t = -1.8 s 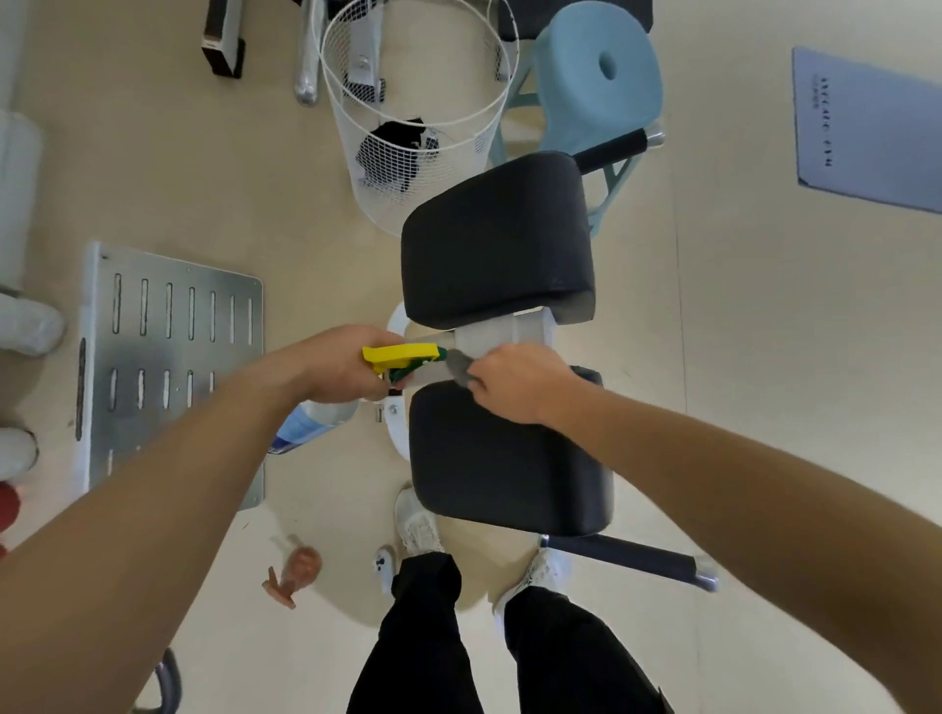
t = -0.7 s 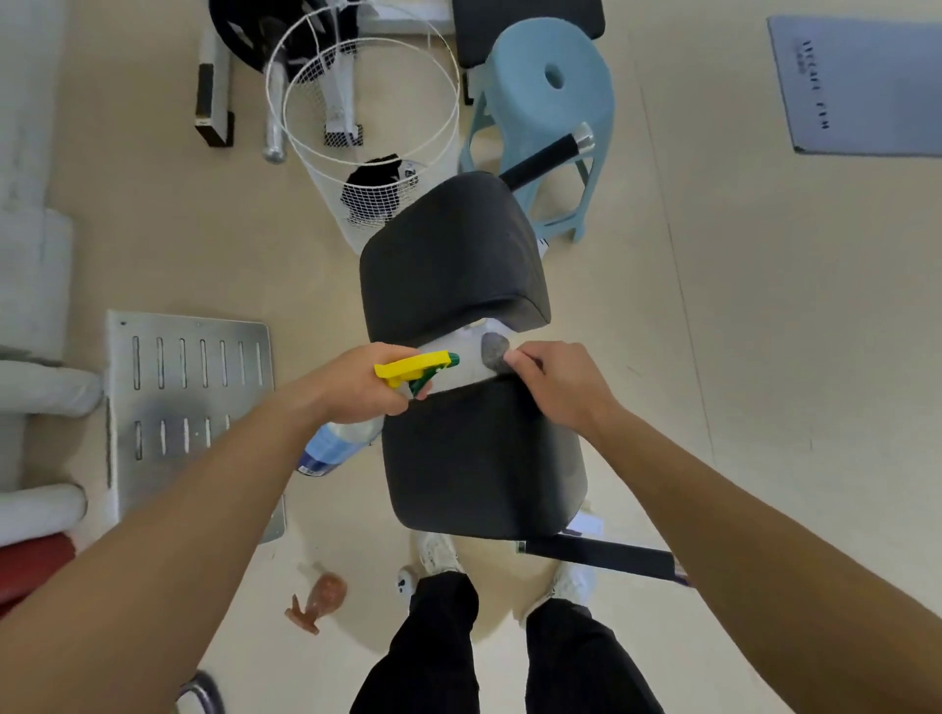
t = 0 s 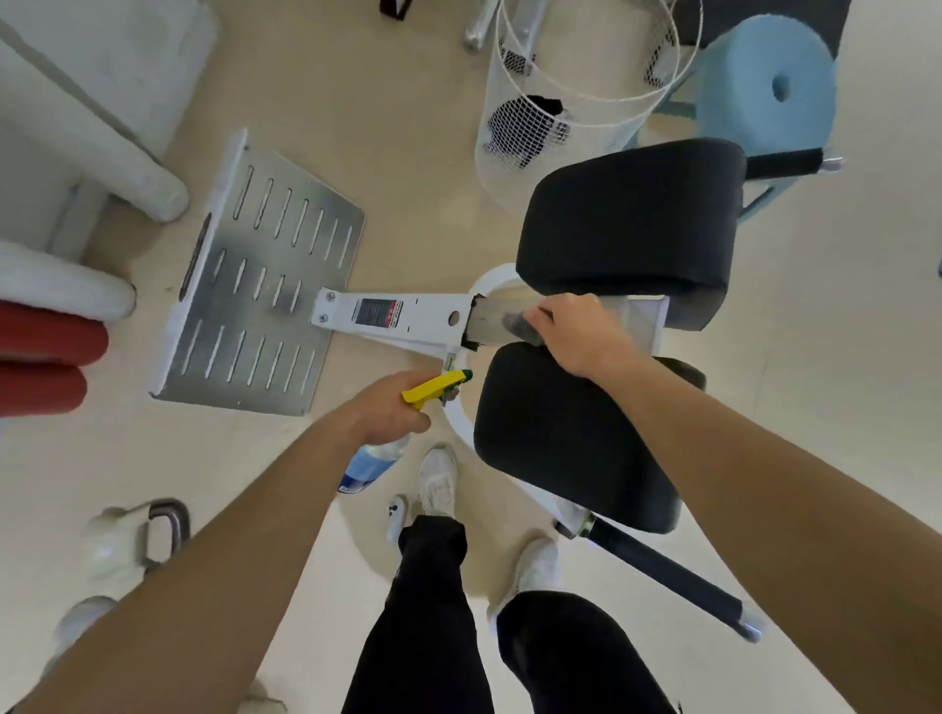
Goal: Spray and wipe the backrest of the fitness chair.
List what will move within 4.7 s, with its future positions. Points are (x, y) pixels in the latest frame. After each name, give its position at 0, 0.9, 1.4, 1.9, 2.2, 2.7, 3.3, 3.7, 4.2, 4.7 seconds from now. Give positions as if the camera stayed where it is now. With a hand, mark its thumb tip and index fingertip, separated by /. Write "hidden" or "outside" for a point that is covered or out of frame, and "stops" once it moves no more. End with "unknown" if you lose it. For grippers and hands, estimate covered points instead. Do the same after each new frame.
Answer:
spray bottle with yellow trigger head: (389, 437) (400, 478) (399, 531) (396, 535) (393, 524) (415, 510) (448, 560) (472, 590) (454, 622) (579, 644)
grey cleaning cloth: (523, 325) (518, 362) (479, 382) (469, 382) (479, 370) (486, 398) (495, 436) (577, 506) (504, 458) (704, 525)
left hand: (419, 424)/(453, 399) (430, 465)/(443, 450) (421, 506)/(437, 499) (411, 516)/(431, 489) (408, 503)/(424, 475) (428, 485)/(437, 455) (451, 527)/(454, 502) (484, 562)/(493, 530) (464, 590)/(477, 568) (594, 609)/(610, 598)
right hand: (534, 309)/(544, 335) (536, 360)/(538, 351) (483, 392)/(479, 381) (468, 383)/(481, 380) (480, 355)/(496, 358) (470, 382)/(476, 380) (486, 488)/(491, 484) (600, 544)/(600, 520) (516, 491)/(522, 491) (755, 569)/(736, 548)

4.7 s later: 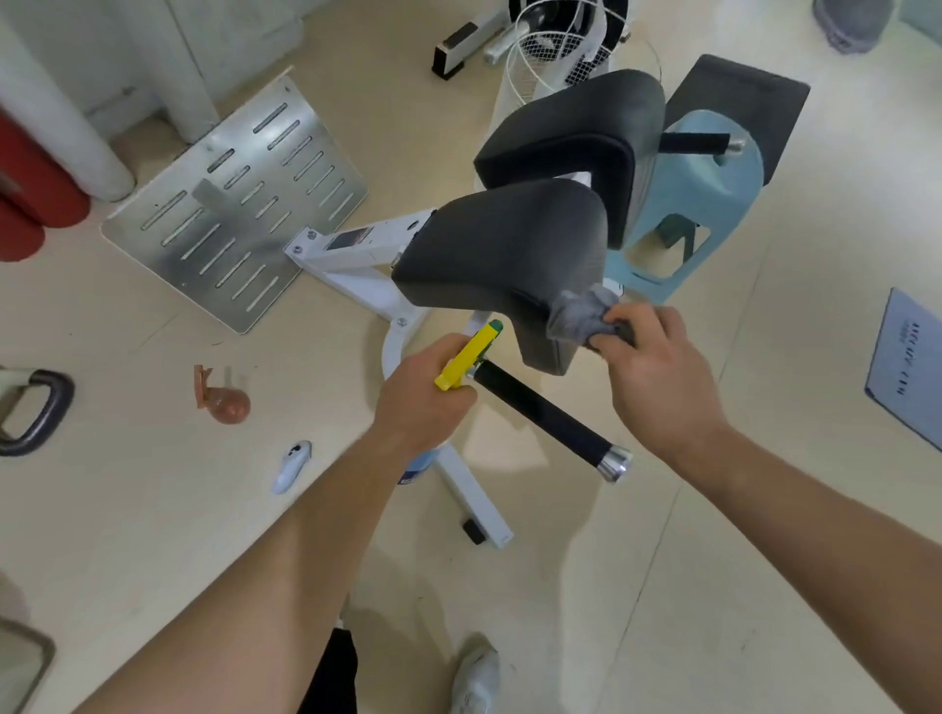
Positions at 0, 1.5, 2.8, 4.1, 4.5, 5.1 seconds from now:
spray bottle with yellow trigger head: (434, 415) (288, 388) (456, 460) (412, 525) (388, 498) (430, 485)
grey cleaning cloth: (584, 315) (418, 273) (520, 336) (556, 414) (521, 393) (537, 411)
left hand: (460, 383)/(477, 362) (309, 362)/(320, 341) (476, 429)/(492, 406) (446, 491)/(467, 465) (418, 469)/(442, 440) (460, 454)/(482, 429)
right hand: (628, 374)/(611, 341) (393, 301)/(393, 291) (537, 352)/(529, 338) (560, 445)/(577, 405) (525, 397)/(527, 373) (576, 456)/(552, 439)

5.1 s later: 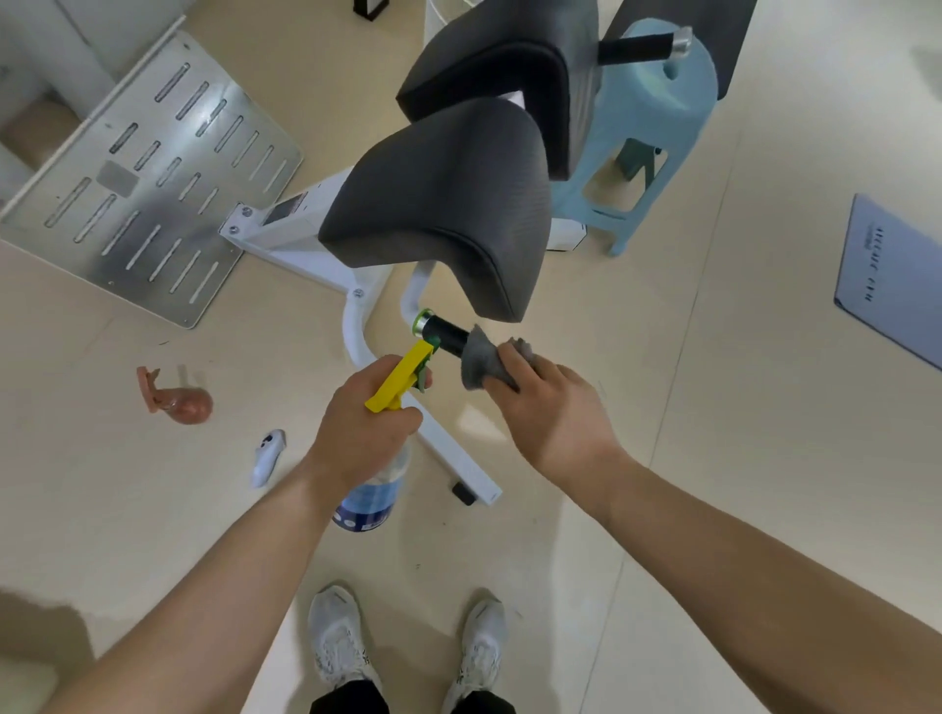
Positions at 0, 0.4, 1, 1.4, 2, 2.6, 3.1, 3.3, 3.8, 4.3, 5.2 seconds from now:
spray bottle with yellow trigger head: (378, 453) (376, 451) (407, 409) (436, 354) (384, 374) (316, 371) (450, 328) (577, 303) (898, 133) (793, 71) (723, 115)
grey cleaning cloth: (490, 361) (436, 319) (600, 396) (526, 353) (551, 391) (479, 362) (757, 287) outside outside outside outside
left hand: (408, 417)/(428, 387) (405, 415)/(429, 383) (444, 383)/(481, 358) (468, 340)/(509, 311) (422, 359)/(466, 342) (367, 352)/(414, 337) (533, 296)/(574, 270) (650, 243)/(665, 209) (914, 53)/outside (801, 14)/outside (670, 77)/(664, 85)
right hand: (536, 401)/(510, 388) (464, 361)/(443, 340) (586, 372)/(581, 394) (496, 328)/(470, 350) (547, 370)/(549, 383) (504, 387)/(494, 367) (791, 302)/(749, 298) outside outside outside outside

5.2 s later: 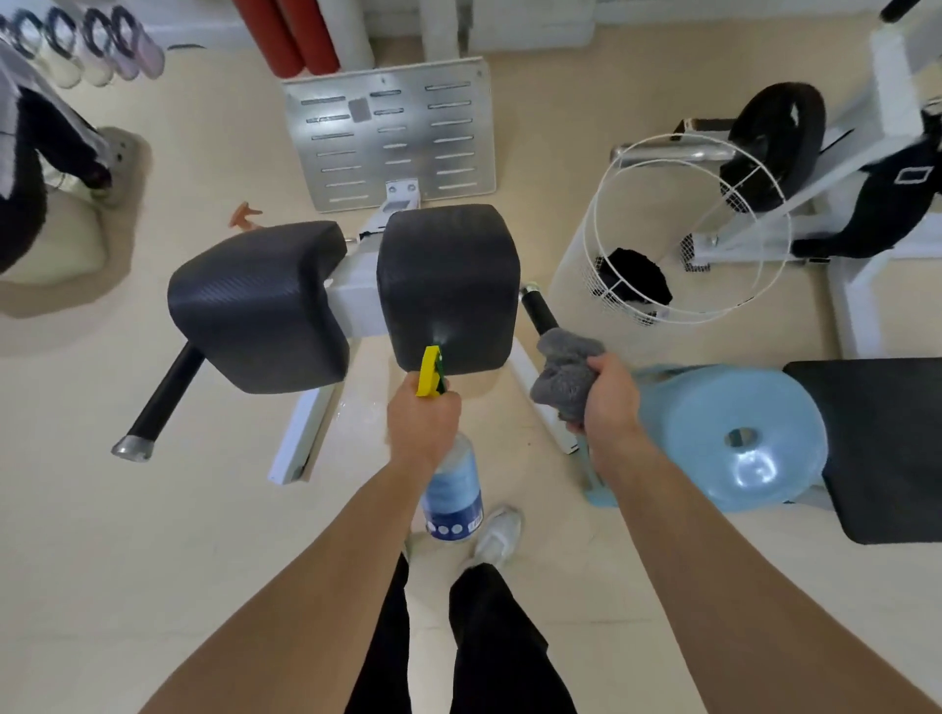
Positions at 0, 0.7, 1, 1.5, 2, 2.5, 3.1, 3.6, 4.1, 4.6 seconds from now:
spray bottle with yellow trigger head: (447, 464) (428, 465) (388, 452) (376, 458) (378, 438) (374, 435) (377, 444) (392, 431) (406, 437) (400, 449)
grey cleaning cloth: (567, 374) (514, 350) (457, 270) (416, 306) (403, 300) (414, 348) (423, 345) (471, 320) (509, 359) (508, 353)
left hand: (447, 392)/(446, 392) (437, 425)/(444, 399) (399, 417)/(408, 387) (389, 430)/(392, 399) (392, 402)/(399, 391) (383, 404)/(390, 380) (393, 422)/(400, 392) (407, 402)/(416, 376) (421, 411)/(431, 385) (414, 422)/(423, 396)
right hand: (586, 363)/(569, 367) (516, 356)/(537, 325) (455, 303)/(460, 268) (444, 323)/(428, 298) (422, 313)/(411, 293) (434, 358)/(415, 345) (451, 353)/(432, 336) (488, 340)/(483, 318) (502, 371)/(496, 376) (514, 362)/(498, 356)

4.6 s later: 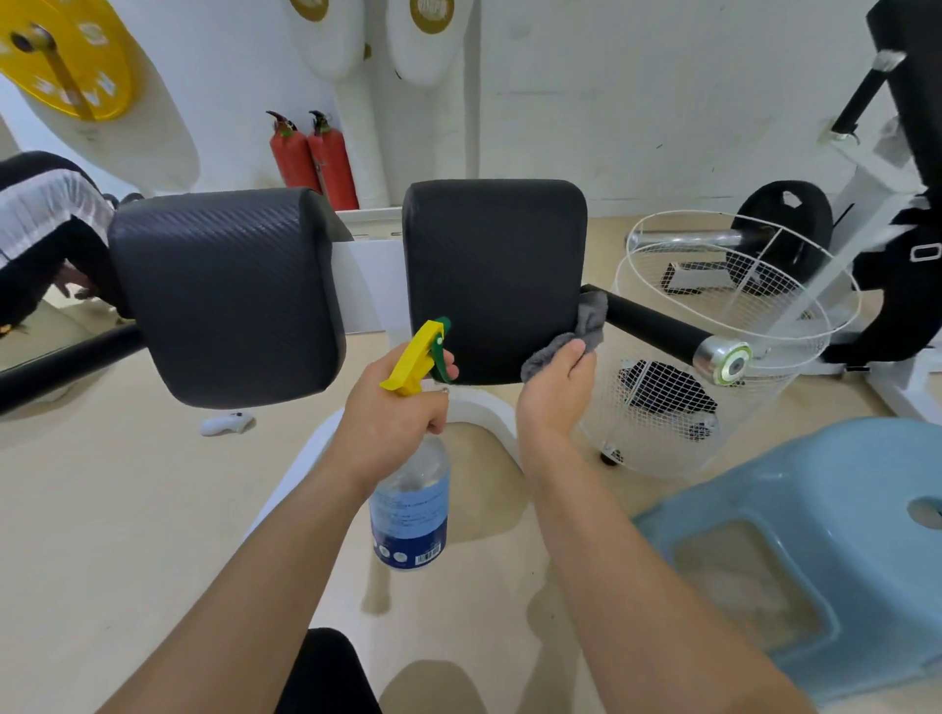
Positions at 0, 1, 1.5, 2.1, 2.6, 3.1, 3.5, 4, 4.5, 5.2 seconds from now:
spray bottle with yellow trigger head: (411, 465) (423, 513) (468, 525) (410, 521) (396, 514) (368, 495) (375, 480) (362, 479) (390, 496) (429, 478)
grey cleaning cloth: (571, 336) (573, 397) (576, 441) (521, 321) (412, 321) (407, 304) (435, 208) (436, 324) (508, 359) (560, 404)
left hand: (437, 415)/(456, 363) (455, 466)/(476, 428) (482, 481)/(489, 457) (428, 484)/(440, 443) (414, 476)/(424, 440) (385, 449)/(390, 410) (385, 438)/(393, 396) (372, 435)/(377, 395) (399, 452)/(408, 411) (440, 438)/(453, 398)
right hand: (582, 346)/(557, 347) (597, 390)/(589, 396) (606, 425)/(581, 405) (512, 361)/(534, 319) (453, 321)/(427, 285) (421, 317)/(408, 301) (397, 245)/(405, 247) (432, 376)/(422, 369) (504, 395)/(485, 392) (554, 413)/(572, 384)

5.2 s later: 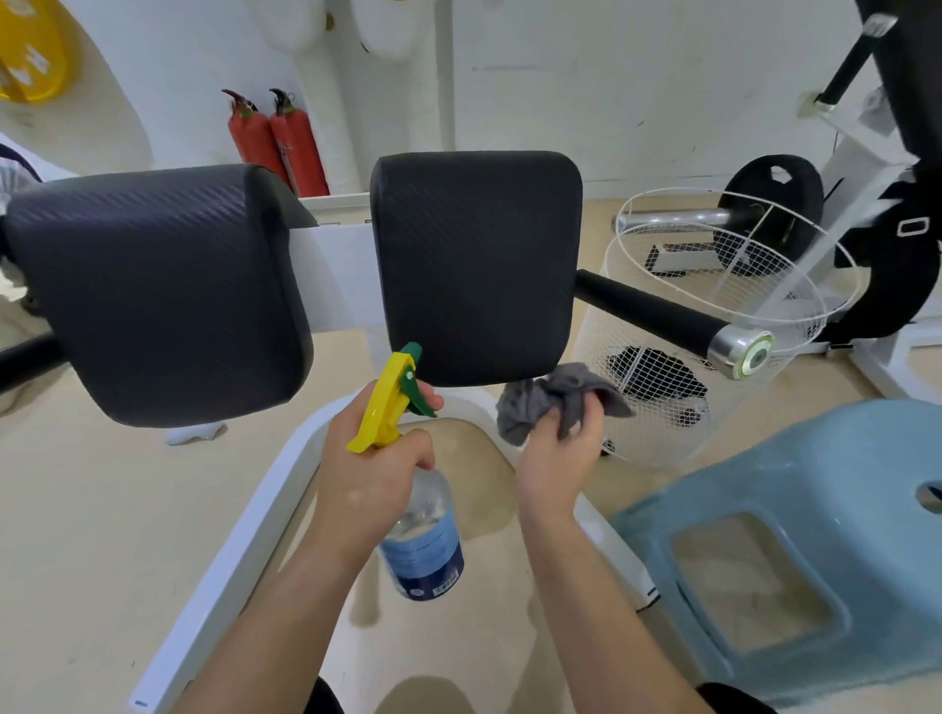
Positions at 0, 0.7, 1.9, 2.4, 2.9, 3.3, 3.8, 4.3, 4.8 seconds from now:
spray bottle with yellow trigger head: (414, 498) (435, 469) (662, 324) (681, 402) (611, 267) (562, 316) (447, 264) outside (254, 27)
grey cleaning cloth: (556, 402) (534, 385) (776, 208) (725, 238) (568, 196) (567, 323) (561, 250) (614, 64) (552, 53)
left hand: (425, 450)/(438, 403) (455, 419)/(467, 369) (652, 263)/(643, 230) (636, 311)/(635, 306) (596, 223)/(580, 189) (545, 266)/(535, 233) (452, 225)/(460, 174) outside (304, 18)/(362, 37)
right hand: (550, 411)/(569, 379) (530, 390)/(539, 370) (804, 190)/(799, 178) (744, 217)/(730, 209) (571, 168)/(567, 183) (603, 291)/(575, 303) (597, 218)/(584, 243) (606, 26)/(628, 73) (601, 21)/(593, 12)

